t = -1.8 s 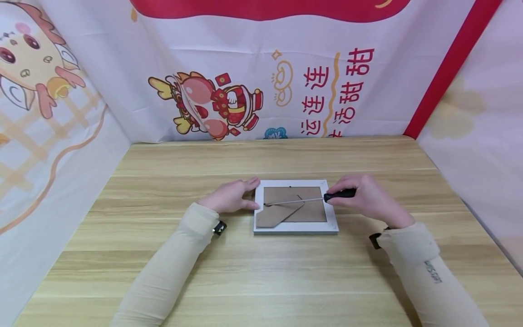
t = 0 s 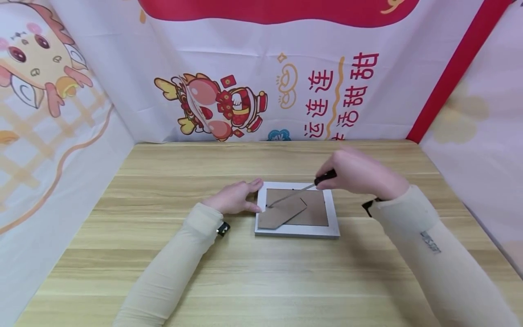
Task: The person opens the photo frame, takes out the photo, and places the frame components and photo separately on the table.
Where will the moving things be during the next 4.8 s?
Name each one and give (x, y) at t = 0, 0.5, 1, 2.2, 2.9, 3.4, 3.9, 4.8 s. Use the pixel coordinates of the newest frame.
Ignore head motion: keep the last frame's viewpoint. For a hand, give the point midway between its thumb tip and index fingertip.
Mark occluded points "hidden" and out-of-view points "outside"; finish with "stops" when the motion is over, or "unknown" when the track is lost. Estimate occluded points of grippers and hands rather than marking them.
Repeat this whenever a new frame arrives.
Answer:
black and yellow screwdriver: (311, 185) (317, 197) (312, 190) (270, 180) (277, 181) (284, 180) (270, 180) (269, 178)
right hand: (313, 189) (322, 197) (314, 191) (266, 173) (278, 173) (287, 175) (266, 172) (267, 170)

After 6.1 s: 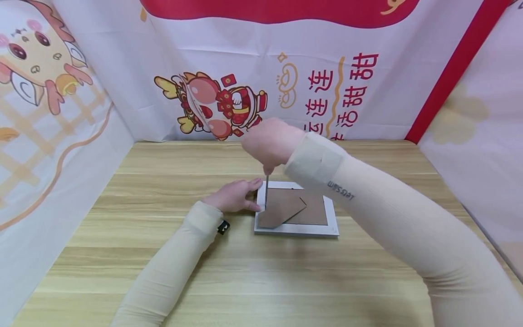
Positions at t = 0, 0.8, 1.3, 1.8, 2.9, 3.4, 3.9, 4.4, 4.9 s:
black and yellow screwdriver: (267, 182) (371, 149) (379, 184) (382, 188) (379, 178) (391, 188) stops
gray photo frame: (296, 209) (296, 209) (296, 209) (296, 209) (296, 209) (298, 209) (294, 196) (300, 172) (300, 167)
brown backing board with stand: (295, 207) (295, 207) (295, 207) (295, 207) (295, 207) (296, 208) (293, 195) (297, 179) (297, 177)
right hand: (262, 169) (359, 155) (382, 188) (385, 194) (371, 185) (319, 200) (315, 183) (321, 173) (324, 172)

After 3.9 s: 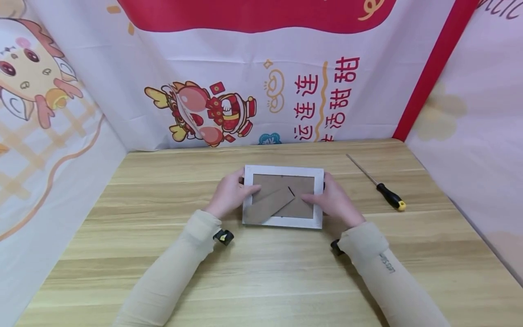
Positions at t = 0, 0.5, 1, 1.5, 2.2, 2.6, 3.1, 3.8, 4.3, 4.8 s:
gray photo frame: (284, 197) (286, 173) (285, 168) (278, 168) (279, 178) (275, 166) (275, 173) (273, 189) (279, 211) (279, 207)
brown backing board with stand: (283, 196) (285, 180) (283, 178) (272, 184) hidden hidden hidden hidden hidden hidden
white photo with flower print: hidden hidden hidden hidden (278, 173) (274, 166) (275, 172) (273, 187) (279, 208) (279, 205)
clear plastic pane: hidden hidden hidden hidden (278, 173) (274, 166) (275, 172) (273, 187) (279, 208) (279, 205)
left hand: (254, 181) (251, 169) (247, 166) (238, 157) (242, 162) (237, 158) (239, 159) (242, 162) (252, 176) (251, 175)
right hand: (305, 184) (310, 173) (312, 172) (316, 174) (315, 182) (317, 164) (322, 153) (306, 179) (291, 194) (292, 190)

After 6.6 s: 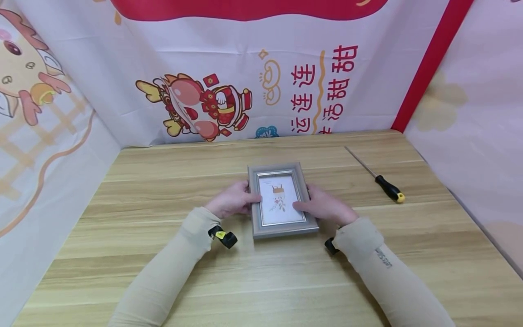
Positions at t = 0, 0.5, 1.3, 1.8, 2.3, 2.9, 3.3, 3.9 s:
gray photo frame: (281, 200) (282, 206) (278, 193) (290, 180) (328, 153) (329, 153) (324, 159) (326, 160)
white photo with flower print: (279, 199) (276, 206) stops
clear plastic pane: (279, 199) (276, 206) stops
left hand: (258, 192) (254, 202) (251, 179) (252, 167) (258, 177) (250, 183) (250, 186) (250, 191)
right hand: (292, 195) (290, 202) (292, 187) (307, 170) (344, 148) (343, 152) (341, 162) (342, 161)

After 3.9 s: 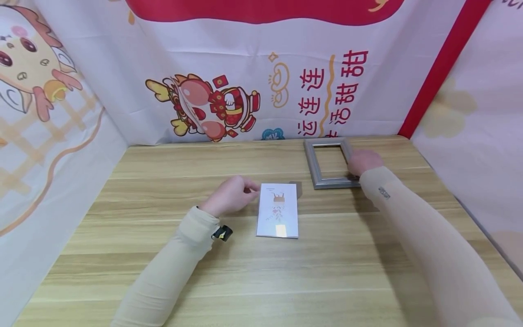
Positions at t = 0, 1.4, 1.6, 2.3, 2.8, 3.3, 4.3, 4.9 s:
clear plastic pane: (278, 210) (278, 210) (278, 210) (278, 213) (272, 202) (264, 185) (265, 160) (274, 163)
left hand: (256, 193) (262, 211) (265, 211) (258, 218) (255, 206) (248, 183) (245, 159) (253, 167)
right hand: (348, 165) (340, 181) (337, 182) stops

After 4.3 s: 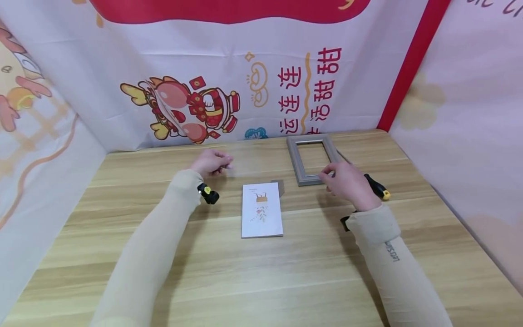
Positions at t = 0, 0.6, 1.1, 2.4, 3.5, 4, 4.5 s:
white photo with flower print: (261, 210) (261, 210) (261, 210) (263, 211) (216, 164) (208, 163) (204, 168)
clear plastic pane: (248, 160) (257, 163) stops
left hand: (228, 159) (236, 167) (235, 172) (248, 204) (198, 158) (192, 160) (191, 164)
right hand: (317, 176) (314, 178) (308, 181) stops

